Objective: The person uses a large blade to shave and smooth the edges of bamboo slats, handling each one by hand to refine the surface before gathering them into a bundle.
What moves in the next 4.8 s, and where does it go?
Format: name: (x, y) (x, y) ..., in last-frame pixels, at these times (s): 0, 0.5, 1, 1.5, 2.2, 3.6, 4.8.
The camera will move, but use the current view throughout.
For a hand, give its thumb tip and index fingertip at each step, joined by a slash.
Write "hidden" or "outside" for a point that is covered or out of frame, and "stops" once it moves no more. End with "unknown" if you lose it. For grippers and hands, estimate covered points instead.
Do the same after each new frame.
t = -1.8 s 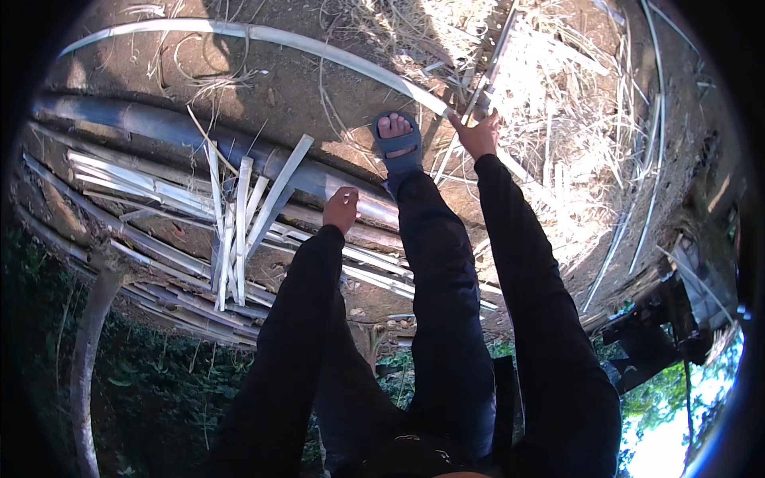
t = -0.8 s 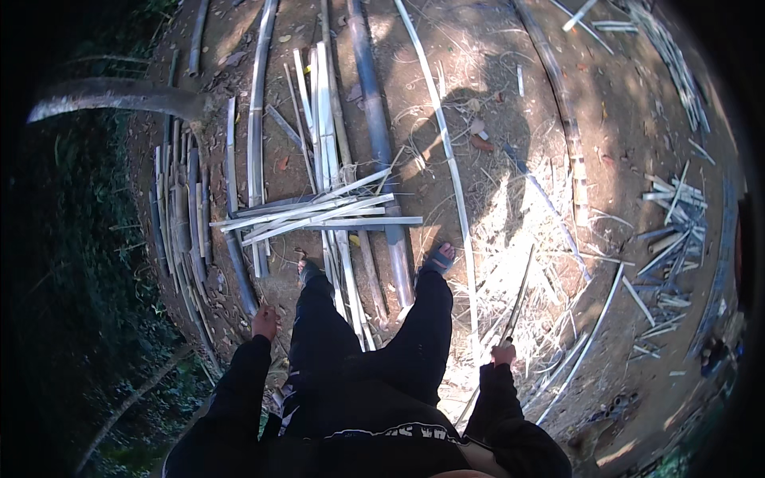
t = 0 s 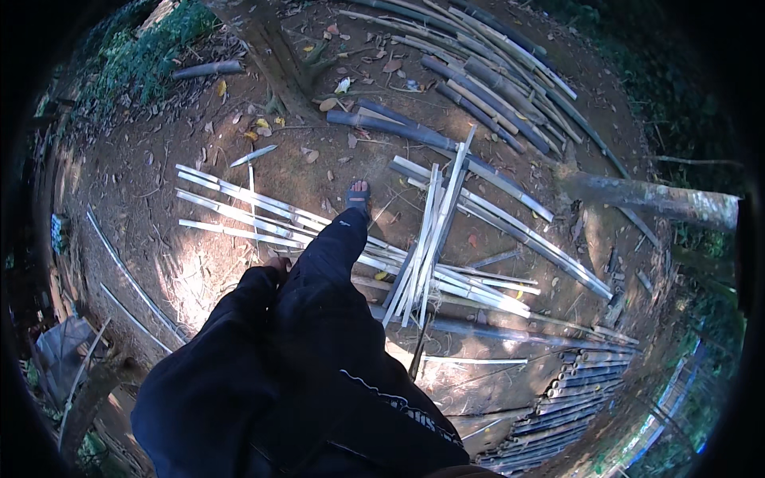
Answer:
large cleaver with wooden handle: (417, 356) (459, 179) (381, 119) (297, 128) (280, 107) (344, 162) (453, 304)
pale bamboo slat: (422, 347) (455, 167) (400, 133) (402, 121) (419, 84) (415, 175) (422, 251)
short thick bamboo tube: (500, 84) (500, 84) (500, 84) (500, 84) (500, 84) (459, 69) (366, 11)
left hand: (301, 220)/(297, 215) (252, 210)/(257, 214) (291, 191)/(305, 206) (310, 125)/(350, 133) (281, 106)/(297, 109) (331, 157)/(340, 165) (448, 318)/(443, 310)
right hand: (395, 375)/(404, 373) (458, 215)/(465, 207) (425, 147)/(423, 137) (347, 132)/(336, 126) (316, 96)/(281, 73) (458, 59)/(461, 61) outside

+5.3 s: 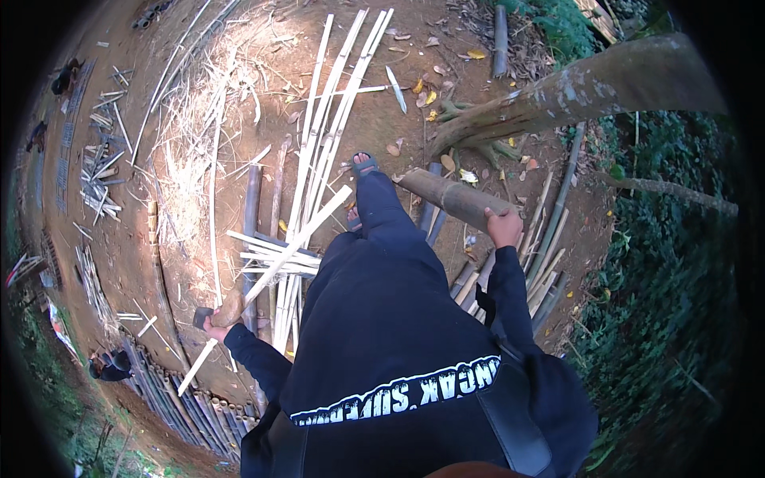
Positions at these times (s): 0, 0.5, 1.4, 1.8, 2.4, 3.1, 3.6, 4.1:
large cleaver with wooden handle: (216, 317) (187, 285) (146, 259) (180, 240) (169, 259) (270, 170) (301, 196) (287, 176)
pale bamboo slat: (273, 271) (245, 242) (220, 258) (241, 255) (177, 278) (275, 189) (314, 204) (311, 210)
short thick bamboo tube: (455, 200) (456, 151) (425, 170) (422, 157) (422, 157) (422, 157) hidden hidden
left hand: (204, 315)/(210, 310) (176, 289)/(181, 282) (127, 257)/(135, 255) (169, 235)/(176, 240) (171, 253)/(181, 251) (283, 166)/(288, 164) (312, 184)/(314, 180) (303, 190)/(295, 183)
right hand: (487, 210)/(500, 217) (478, 154)/(489, 159) (418, 220)/(421, 225) (423, 206)/(424, 207) (300, 109)/(304, 106) (321, 165)/(303, 157) (346, 177)/(328, 172) (324, 170)/(318, 165)

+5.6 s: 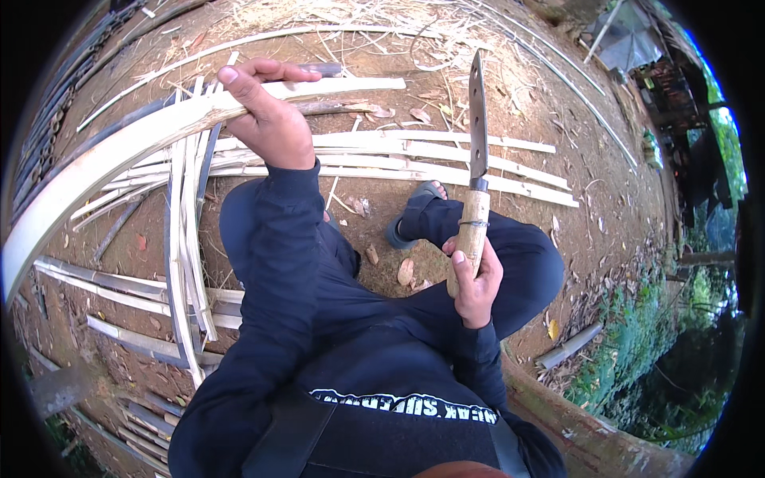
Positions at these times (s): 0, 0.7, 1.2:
large cleaver with wooden handle: (478, 179) (483, 183) (432, 192)
pale bamboo slat: (197, 114) (223, 123) (361, 103)
left hand: (225, 75)/(278, 67) (302, 76)/(346, 90) (423, 125)/(427, 149)
right hand: (458, 251)/(457, 236) (462, 247)/(462, 233) (423, 245)/(432, 236)

